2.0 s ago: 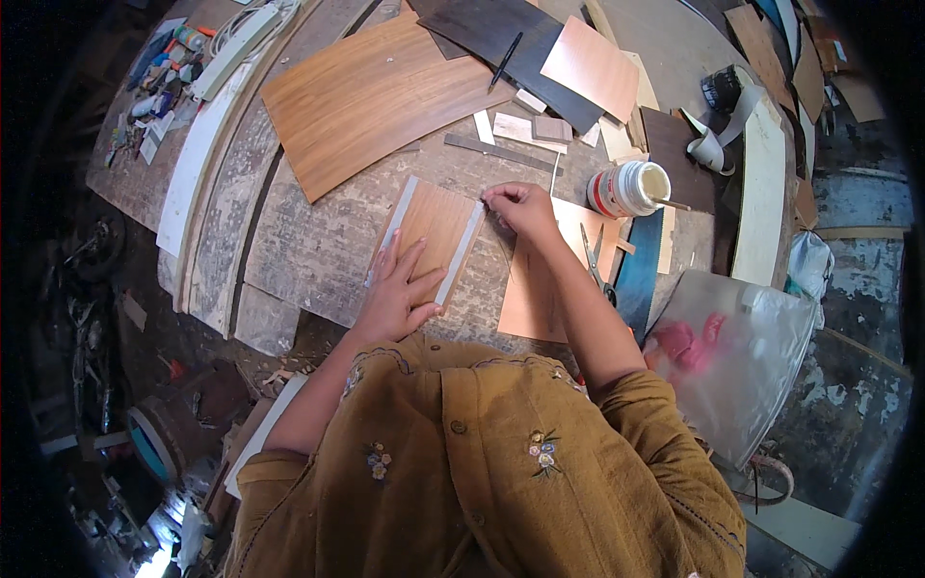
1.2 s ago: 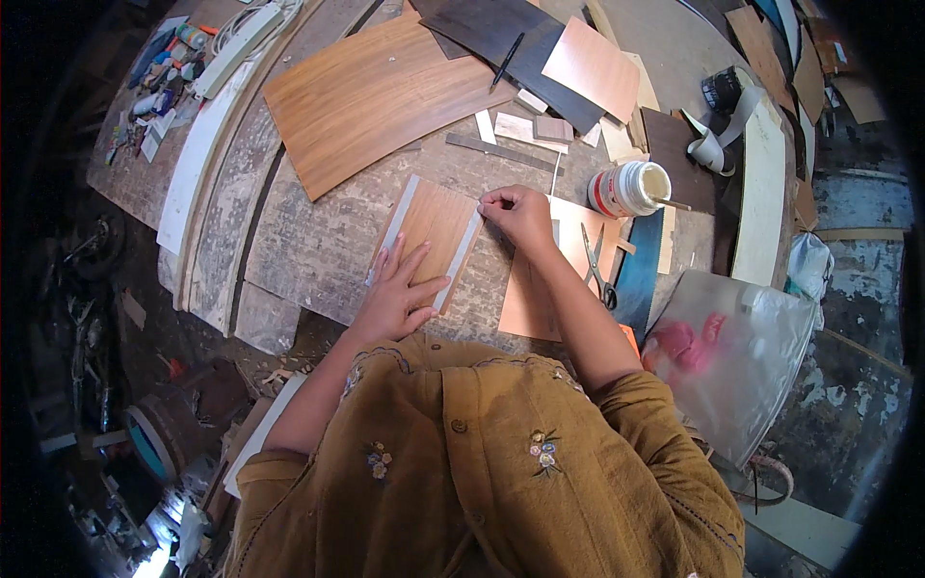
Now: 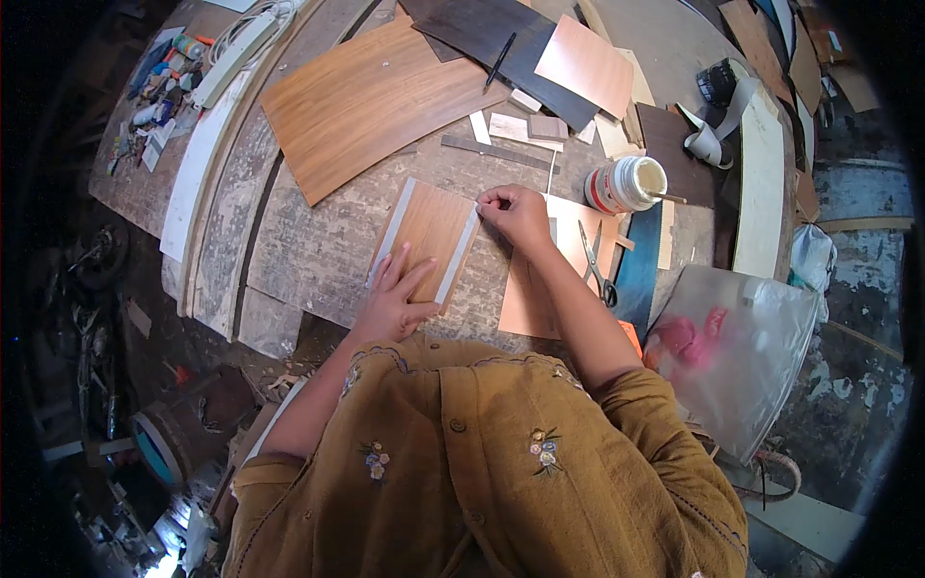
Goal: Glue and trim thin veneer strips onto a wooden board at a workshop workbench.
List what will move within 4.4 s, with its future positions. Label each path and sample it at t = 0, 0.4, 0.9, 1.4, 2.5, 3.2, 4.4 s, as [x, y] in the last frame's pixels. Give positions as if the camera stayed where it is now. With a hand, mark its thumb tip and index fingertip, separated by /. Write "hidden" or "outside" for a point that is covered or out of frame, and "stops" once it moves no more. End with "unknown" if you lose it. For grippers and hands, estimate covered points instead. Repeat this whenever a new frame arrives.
left hand: [423, 319]/[434, 309] [417, 328]/[434, 314] [423, 318]/[442, 296] [388, 270]/[395, 241] [342, 275]/[296, 219] [276, 271]/[268, 241] [259, 280]/[264, 274]
right hand: [483, 208]/[485, 202] [483, 208]/[485, 200] [485, 208]/[488, 194] [485, 214]/[488, 190] [503, 253]/[504, 234] [467, 358]/[469, 358] [481, 381]/[487, 398]

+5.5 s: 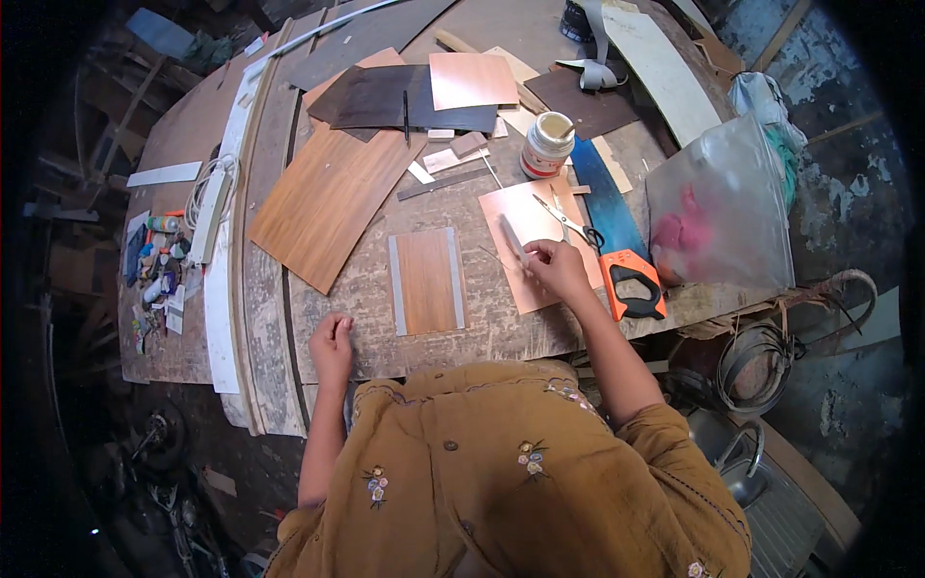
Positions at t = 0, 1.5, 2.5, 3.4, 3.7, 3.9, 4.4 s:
tapered gray veneer strip: [513, 240] [428, 240] [456, 214] [501, 232] [501, 216] [531, 209] [532, 223]
left hand: [342, 322]/[345, 326] [311, 320]/[315, 332] [312, 313]/[316, 324] [317, 321]/[319, 326] [321, 320]/[319, 329] [314, 318]/[310, 335] [310, 335]/[313, 340]
right hand: [529, 262]/[531, 260] [453, 238]/[454, 232] [487, 212]/[489, 208] [531, 242]/[529, 236] [531, 246]/[531, 239] [540, 234]/[554, 252] [611, 99]/[614, 101]

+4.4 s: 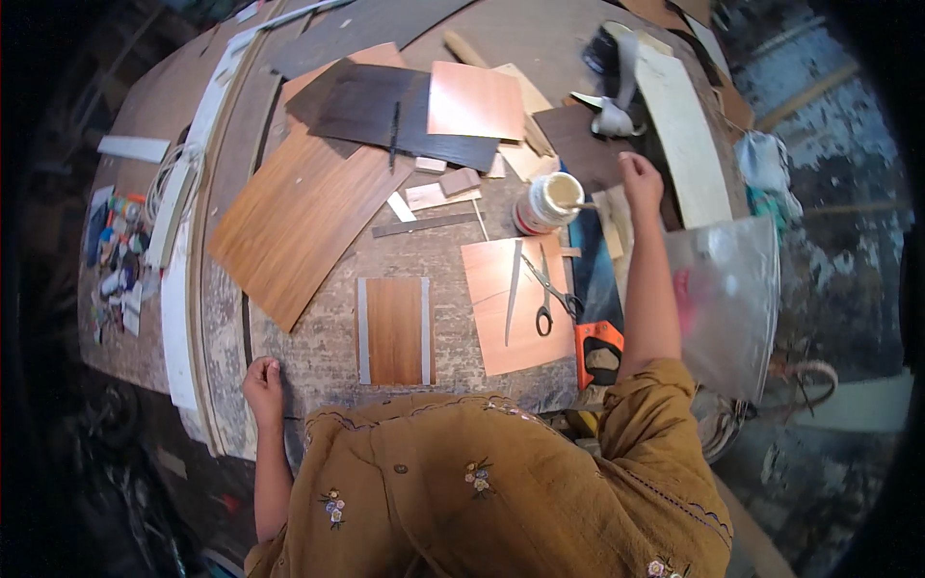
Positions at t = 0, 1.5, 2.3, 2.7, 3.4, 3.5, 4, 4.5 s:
long curling gray edge band: [622, 104] [642, 176] [628, 221] [632, 225] [565, 214] [564, 216] [568, 216] [573, 212]
black-handled scissors: [546, 286] [546, 286] [546, 286] [546, 286] [546, 287] [545, 284] [549, 289] [535, 334]
left hand: [270, 363]/[272, 367] [288, 372]/[295, 373] [493, 320]/[501, 328] [513, 316]/[514, 311] [453, 313]/[456, 310] [456, 317]/[461, 312] [463, 327]/[466, 328] [452, 317]/[455, 316]
right hand: [622, 154]/[624, 154] [624, 258]/[632, 249] [579, 327]/[583, 314] [574, 331]/[580, 319] [544, 323]/[557, 300] [544, 321]/[555, 299] [551, 318]/[562, 299] [539, 374]/[536, 342]

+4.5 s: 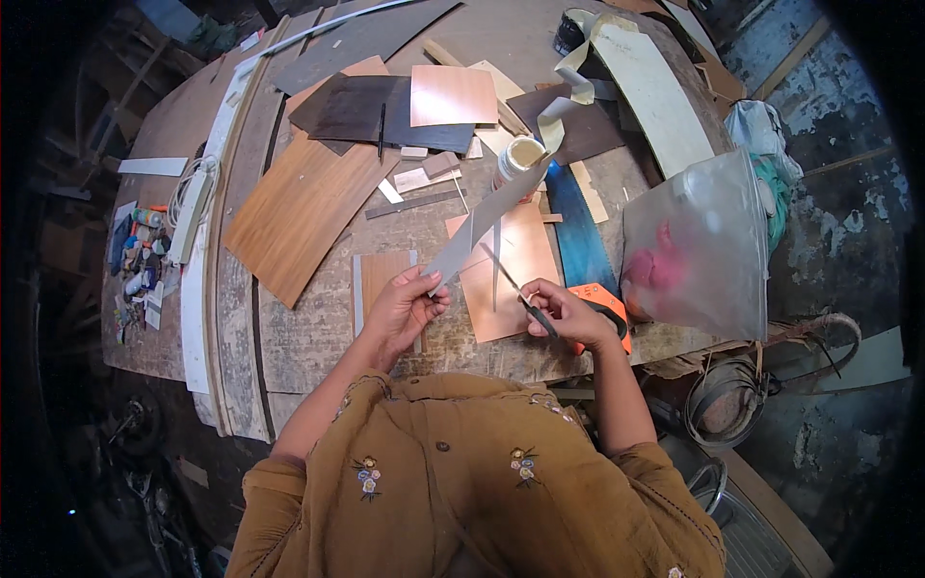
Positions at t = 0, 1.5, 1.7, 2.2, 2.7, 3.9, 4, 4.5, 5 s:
long curling gray edge band: [538, 166] [539, 167] [540, 165] [540, 165] [542, 166] [591, 92] stops
black-handled scissors: [516, 288] [497, 274] [496, 272] [496, 273] [503, 281] [504, 281] [506, 281] [501, 281] [498, 284]
left hand: [434, 274]/[438, 275] [440, 264]/[442, 266] [441, 267]/[444, 268] [444, 272]/[446, 269] [446, 278]/[449, 274] [372, 261]/[369, 257] stops
right hand: [527, 332]/[522, 301] [505, 319]/[498, 294] [499, 315]/[495, 290] [505, 305]/[496, 293] [508, 319]/[506, 306] [507, 313]/[507, 302] [509, 313]/[509, 303] [503, 314]/[504, 304] [501, 315]/[503, 307]

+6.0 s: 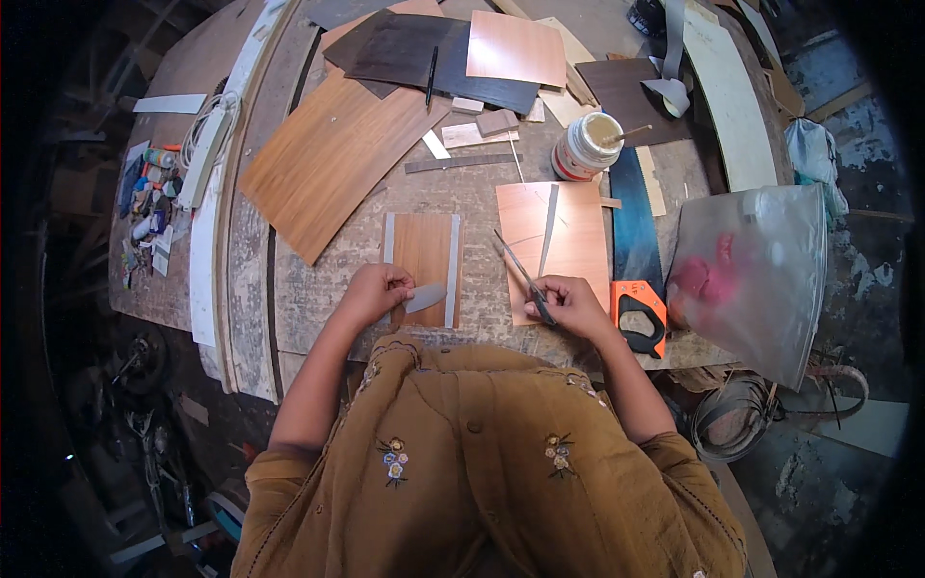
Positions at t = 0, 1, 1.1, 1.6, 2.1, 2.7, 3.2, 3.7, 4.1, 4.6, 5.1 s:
long curling gray edge band: [671, 75] [671, 75] [671, 75] [671, 75] [671, 75] [671, 75] [671, 75] [671, 75] [672, 71] [705, 107] [681, 130]
black-handled scissors: [526, 277] [516, 303] [516, 305] [507, 322] [503, 323] [493, 318] [581, 285] [699, 104] [651, 92] [705, 185] [647, 270]
short wide gray veneer piece: [425, 298] [424, 308] [425, 307] [428, 315] [423, 315] [426, 319] [442, 236] [452, 192] stops
left hand: [410, 297]/[408, 290] [407, 299]/[406, 295] [407, 300]/[405, 296] [409, 307]/[399, 301] [431, 364]/[434, 331] [421, 337]/[428, 304] [438, 259]/[443, 222] [447, 218]/[449, 177] [391, 226]/[387, 197] [500, 216]/[510, 184] [650, 228]/[656, 215]
right hand: [530, 310]/[533, 301] [519, 338]/[522, 322] [519, 340]/[522, 324] [507, 352]/[514, 339] [506, 353]/[512, 340] [498, 349]/[506, 333] [562, 321]/[573, 302] [675, 111]/[700, 104] [661, 117]/[664, 92] [677, 177]/[713, 171] [608, 270]/[658, 256]

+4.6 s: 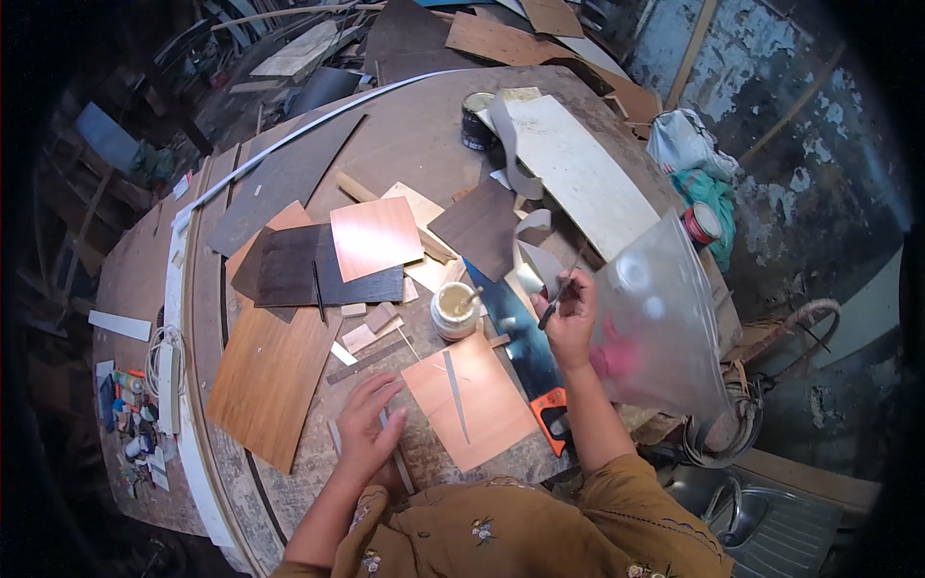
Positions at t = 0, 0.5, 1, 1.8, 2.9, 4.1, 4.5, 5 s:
long curling gray edge band: [532, 220] [506, 273] [515, 282] [466, 277] [464, 289] [473, 293] stops
black-handled scissors: [561, 290] [526, 404] [508, 370] [511, 428] [493, 419] [504, 424] stops
left hand: [400, 410]/[396, 384] [520, 364]/[526, 345] [494, 434]/[496, 412] [437, 382]/[437, 364] [444, 394]/[446, 368] [460, 408]/[466, 380] stops
right hand: [534, 298]/[563, 273] [496, 417]/[526, 393] [491, 412]/[515, 366] [509, 469]/[520, 452] [497, 458]/[517, 429] [506, 459]/[530, 437] stops

